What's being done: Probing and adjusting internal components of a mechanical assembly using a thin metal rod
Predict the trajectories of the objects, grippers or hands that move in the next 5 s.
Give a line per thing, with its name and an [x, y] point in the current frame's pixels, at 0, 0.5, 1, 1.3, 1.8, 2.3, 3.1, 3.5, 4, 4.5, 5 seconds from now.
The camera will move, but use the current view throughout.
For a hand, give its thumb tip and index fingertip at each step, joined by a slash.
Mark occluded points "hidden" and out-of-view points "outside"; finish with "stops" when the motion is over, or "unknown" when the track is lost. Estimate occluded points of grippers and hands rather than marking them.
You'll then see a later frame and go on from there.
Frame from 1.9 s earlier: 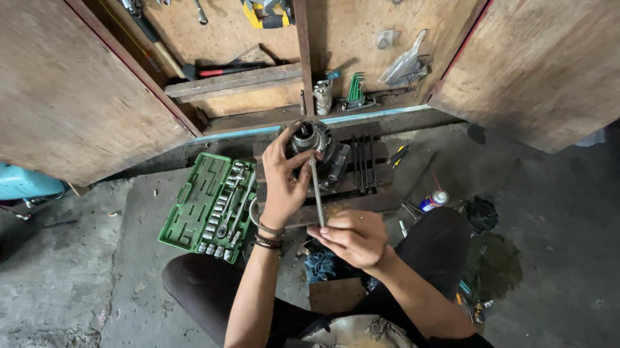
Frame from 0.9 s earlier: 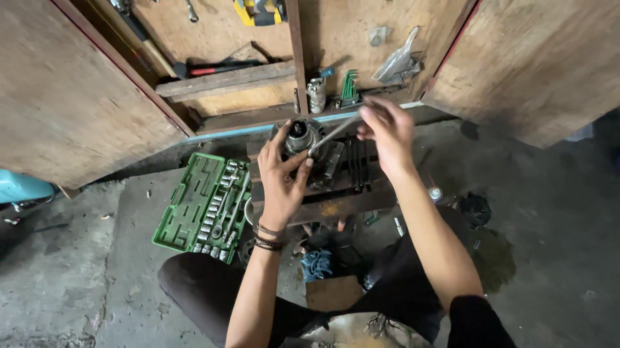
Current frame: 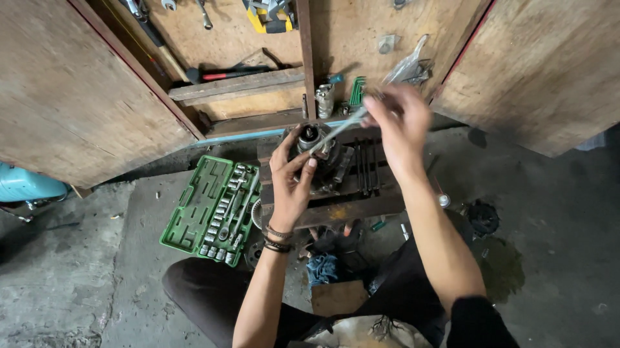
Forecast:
thin silver metal wrench: [338, 130] [332, 190] [320, 199] [331, 193] [341, 134] [325, 127] [337, 183] [325, 196] [327, 195] [318, 195] [361, 150]
left hand: [317, 160]/[323, 153] [322, 164]/[328, 160] [323, 167]/[330, 163] [325, 168]/[331, 161] [326, 165]/[327, 157] [326, 165]/[326, 158] [321, 163]/[328, 159] [323, 167]/[331, 163] [325, 166]/[334, 163] [326, 167]/[333, 162] [328, 166]/[327, 159]
right hand: [365, 96]/[373, 87] [333, 222]/[347, 225] [305, 238]/[316, 240] [329, 228]/[341, 231] [362, 103]/[370, 96] [323, 93]/[326, 86] [344, 210]/[365, 217] [315, 235]/[329, 240] [317, 236]/[331, 239] [299, 235]/[309, 239] [401, 140]/[408, 145]

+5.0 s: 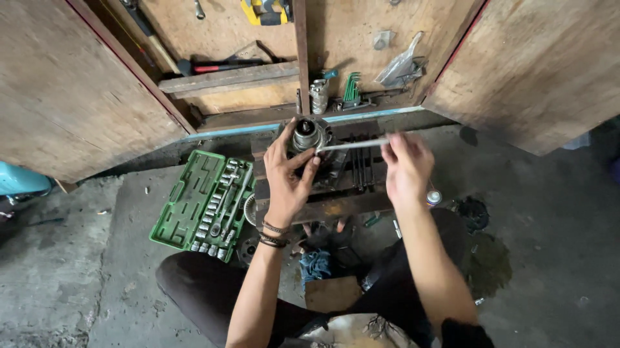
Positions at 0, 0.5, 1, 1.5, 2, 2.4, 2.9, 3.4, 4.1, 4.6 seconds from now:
thin silver metal wrench: [354, 145] [319, 121] [328, 123] [347, 165] [321, 193] [321, 191] [357, 159] [325, 124] [332, 119] [342, 182]
right hand: [393, 135]/[400, 140] [320, 83]/[323, 85] [356, 81]/[359, 81] [376, 180]/[395, 179] [314, 235]/[326, 233] [309, 237]/[320, 236] [398, 163]/[401, 165] [329, 86]/[330, 85] [356, 77]/[357, 75] [353, 212]/[370, 216]

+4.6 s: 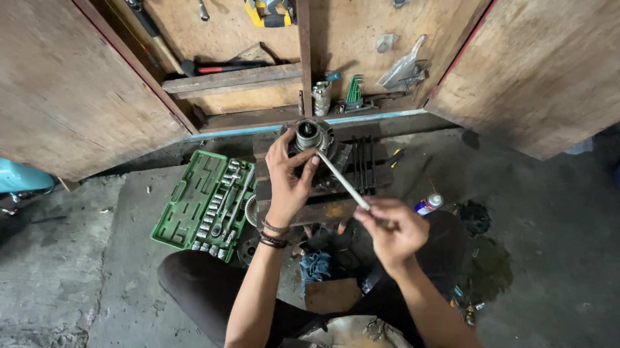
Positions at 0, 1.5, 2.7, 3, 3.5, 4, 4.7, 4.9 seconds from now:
thin silver metal wrench: [343, 181] [321, 191] [318, 191] [315, 192] [354, 174] [330, 127] [323, 120] [342, 129]
right hand: [354, 211]/[371, 215] [307, 230]/[319, 230] [303, 233]/[314, 233] [295, 233]/[307, 232] [380, 188]/[391, 200] [341, 86]/[344, 82] [334, 76]/[336, 73] [378, 97]/[380, 94]

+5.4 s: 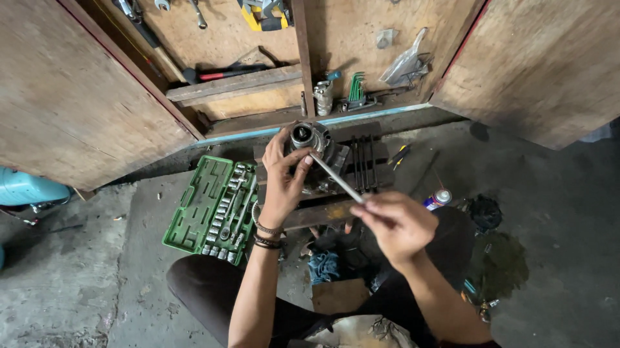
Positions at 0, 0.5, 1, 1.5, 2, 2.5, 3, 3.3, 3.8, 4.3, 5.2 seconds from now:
thin silver metal wrench: [337, 178] [309, 198] [356, 156] [321, 125] [326, 121] [341, 174] [315, 196] [315, 196] [356, 155] [322, 126] [344, 164]
right hand: [352, 206]/[367, 208] [295, 244]/[301, 246] [397, 154]/[397, 155] [318, 88]/[320, 83] [334, 76]/[336, 74] [356, 200]/[375, 202] [303, 242]/[312, 240] [301, 240]/[312, 239] [397, 151]/[395, 158] [323, 87]/[321, 85] [373, 178]/[390, 177]

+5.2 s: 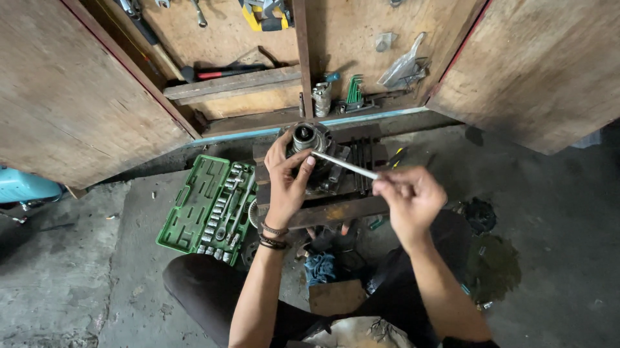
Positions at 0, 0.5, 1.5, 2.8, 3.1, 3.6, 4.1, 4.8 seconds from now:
thin silver metal wrench: [345, 165] [323, 195] [344, 140] [346, 178] [329, 197] [355, 160] [322, 128] [320, 123]
right hand: [375, 180]/[391, 179] [318, 235]/[331, 233] [369, 122]/[375, 110] [358, 202]/[379, 204] [321, 228]/[336, 231] [387, 167]/[397, 167] [322, 92]/[323, 83] [320, 85]/[321, 78]

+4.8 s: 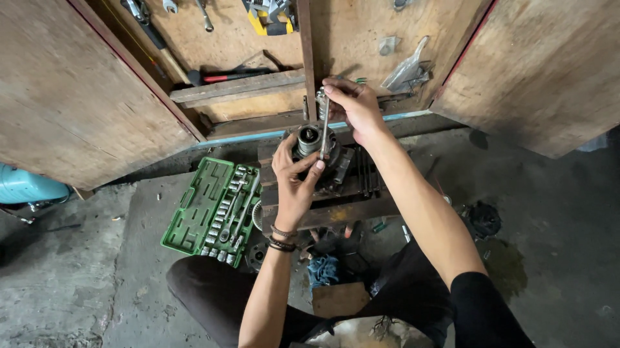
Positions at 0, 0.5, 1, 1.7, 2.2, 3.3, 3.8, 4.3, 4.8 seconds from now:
thin silver metal wrench: [325, 126] [345, 136] [338, 192] [329, 198] [329, 196] [325, 127] [357, 173] [333, 197] [323, 199]
right hand: [325, 87]/[326, 81] [378, 102]/[382, 95] [345, 226]/[361, 230] [323, 241]/[339, 242] [322, 233]/[334, 234] [333, 85]/[334, 83] [385, 189]/[402, 189] [330, 243]/[349, 239] [310, 239]/[321, 238]

